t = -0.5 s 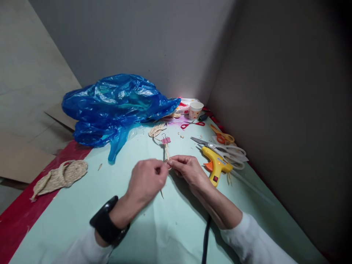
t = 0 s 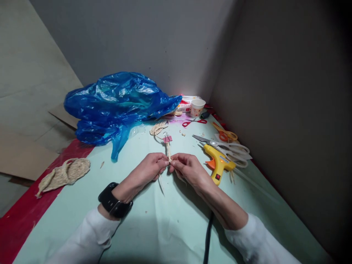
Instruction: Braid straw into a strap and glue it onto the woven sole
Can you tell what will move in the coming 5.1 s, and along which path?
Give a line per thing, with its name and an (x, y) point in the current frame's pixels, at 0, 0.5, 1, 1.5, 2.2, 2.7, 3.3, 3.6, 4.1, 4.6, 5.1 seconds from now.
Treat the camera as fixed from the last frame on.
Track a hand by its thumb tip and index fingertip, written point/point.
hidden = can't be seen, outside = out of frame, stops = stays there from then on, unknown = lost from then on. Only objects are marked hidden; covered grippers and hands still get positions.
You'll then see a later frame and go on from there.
left hand: (171, 162)/(171, 166) (172, 162)/(170, 169) (168, 164)/(164, 169) (168, 164)/(165, 169) (165, 170)/(169, 178) (167, 158)/(168, 164) (170, 163)/(169, 168) (170, 165)/(166, 171) (168, 165)/(167, 169) (166, 166)/(169, 175) (171, 181)/(176, 183)
right hand: (170, 162)/(169, 167) (173, 164)/(171, 170) (171, 174)/(166, 172) (167, 160)/(166, 166) (169, 163)/(171, 174) (169, 162)/(169, 169) (172, 166)/(171, 167) (175, 168)/(173, 171) (171, 169)/(169, 171) (167, 162)/(172, 175) (168, 161)/(165, 167)

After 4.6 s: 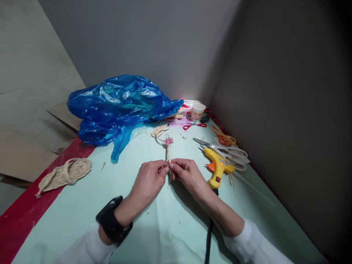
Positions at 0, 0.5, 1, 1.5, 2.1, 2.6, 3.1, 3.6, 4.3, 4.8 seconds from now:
left hand: (169, 168)/(171, 176) (173, 183)/(177, 185) (174, 163)/(173, 171) (175, 165)/(172, 170) (171, 169)/(168, 172) (171, 168)/(169, 171) (167, 169)/(172, 176) (175, 180)/(178, 182) (174, 169)/(171, 172) (173, 170)/(171, 173)
right hand: (169, 163)/(173, 177) (170, 163)/(167, 168) (171, 166)/(173, 173) (174, 169)/(173, 168) (173, 183)/(166, 182) (167, 167)/(167, 175) (169, 167)/(170, 174) (167, 168)/(169, 166) (172, 169)/(170, 167) (177, 172)/(175, 176)

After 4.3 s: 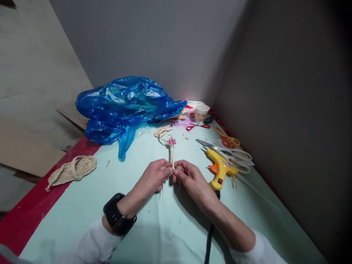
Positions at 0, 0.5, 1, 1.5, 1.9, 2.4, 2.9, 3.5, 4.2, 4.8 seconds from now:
braided straw strap: (172, 157) (172, 158) (172, 157) (172, 155) (178, 153) (180, 154) (181, 153) (181, 148) (186, 145) (185, 154)
pink binder clip: (172, 142) (172, 142) (172, 142) (172, 142) (172, 142) (172, 142) (173, 143) (173, 131) (175, 129) (182, 132)
left hand: (176, 169)/(173, 173) (175, 170)/(173, 173) (175, 168)/(171, 174) (174, 168)/(175, 172) (173, 164)/(173, 171) (176, 138)/(175, 134) (178, 140)/(176, 139) (177, 127)/(173, 131) (176, 124)/(176, 124) (187, 130)/(184, 128)
right hand: (174, 169)/(172, 167) (179, 173)/(176, 176) (174, 177)/(170, 184) (174, 166)/(170, 170) (180, 160)/(178, 168) (185, 161)/(183, 169) (189, 161)/(187, 169) (190, 157)/(188, 164) (196, 156)/(196, 165) (194, 163)/(196, 173)

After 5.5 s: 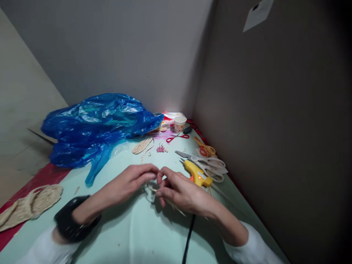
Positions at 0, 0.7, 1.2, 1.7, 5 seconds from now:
braided straw strap: (153, 186) (150, 202) (146, 199) (136, 190) (124, 175)
left hand: (155, 173)/(160, 178) (155, 198)/(157, 211) (150, 196)/(153, 208) (138, 188)/(137, 198) (124, 172)/(124, 181)
right hand: (158, 192)/(158, 188) (153, 199)/(154, 195) (149, 195)/(152, 191) (189, 191)/(203, 199) unknown

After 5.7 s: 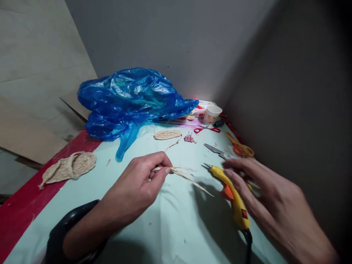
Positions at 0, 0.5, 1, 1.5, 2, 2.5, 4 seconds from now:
braided straw strap: (169, 170) (176, 174) (174, 175) (174, 174) (176, 174) (181, 176) (178, 176)
yellow hot glue gun: (234, 194) (236, 189) (238, 183) stops
left hand: (171, 166)/(170, 178) (173, 172)/(174, 183) (173, 172)/(171, 183) (176, 169)/(174, 180) (176, 171)/(177, 182) (178, 176)/(183, 180) (172, 173)/(175, 185)
right hand: (228, 178)/(223, 173) (189, 170)/(188, 177) (191, 193)/(182, 200) (195, 191)/(181, 185) (188, 179)/(183, 177) (190, 173)/(191, 178) (189, 173)/(182, 167)

